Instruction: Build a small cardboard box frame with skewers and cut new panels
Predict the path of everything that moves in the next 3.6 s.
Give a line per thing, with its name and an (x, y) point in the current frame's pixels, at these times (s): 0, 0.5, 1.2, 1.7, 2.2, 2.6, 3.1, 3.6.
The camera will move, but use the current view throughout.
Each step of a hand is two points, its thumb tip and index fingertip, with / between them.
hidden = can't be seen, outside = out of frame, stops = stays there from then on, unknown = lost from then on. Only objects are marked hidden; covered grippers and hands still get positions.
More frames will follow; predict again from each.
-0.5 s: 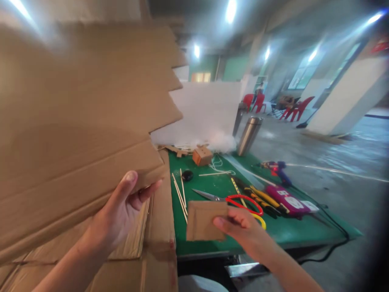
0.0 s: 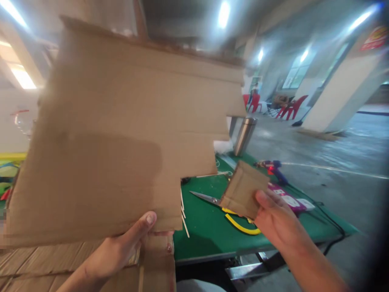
large notched cardboard sheet: (129, 142) (164, 145) (231, 171) (219, 204) (197, 211) (197, 214) (192, 214) (192, 214)
small cardboard panel: (244, 191) (217, 190) (210, 237) (184, 254) (165, 255) (164, 248) stops
right hand: (252, 189)/(235, 189) (224, 187)/(224, 198) (216, 238)/(214, 235) (186, 270)/(168, 266) outside/(182, 271) (176, 274)/(171, 236) (173, 273)/(169, 235) (190, 268)/(172, 233)

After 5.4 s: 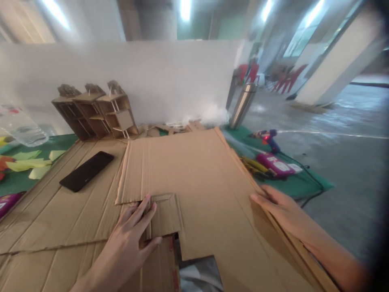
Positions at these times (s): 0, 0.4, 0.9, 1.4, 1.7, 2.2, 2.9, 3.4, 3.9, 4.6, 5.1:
large notched cardboard sheet: (198, 191) (200, 187) (162, 217) (160, 212) (160, 212) (160, 212) (168, 191) (192, 184) (184, 182) (185, 189) (185, 187)
small cardboard panel: (163, 215) (155, 211) (138, 229) (120, 248) (132, 238) (145, 225) (143, 229) (163, 214) (116, 188) (114, 174) (114, 174)
yellow pencil: hidden hidden (236, 166) (230, 162) (221, 159) (238, 116) (164, 179) (196, 183) (191, 179) (236, 152) (236, 135)
left hand: (153, 231)/(156, 205) (143, 233)/(143, 200) unknown
right hand: (248, 193)/(248, 194) (261, 189)/(250, 177) (214, 198)/(209, 199) (225, 159)/(226, 156) (219, 160)/(214, 152) (234, 106)/(240, 90) (154, 180)/(152, 175) (188, 181)/(182, 168) (181, 178)/(177, 167) (233, 144)/(222, 142) (239, 130)/(230, 130)

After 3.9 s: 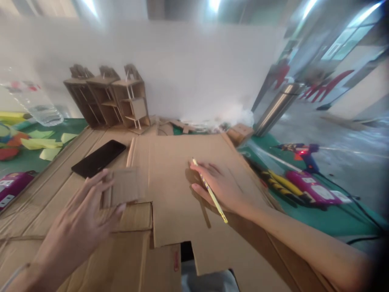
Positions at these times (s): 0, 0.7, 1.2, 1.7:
small cardboard panel: (122, 187) (122, 169) stops
yellow pencil: (210, 191) (262, 164) (269, 144) (272, 166)
left hand: (121, 204)/(117, 181) (169, 263)/(177, 203) (172, 236)/(177, 211) (172, 242)/(188, 230)
right hand: (195, 184)/(191, 171) (259, 154)/(245, 149) (274, 139)/(260, 137) (257, 147)/(248, 142)

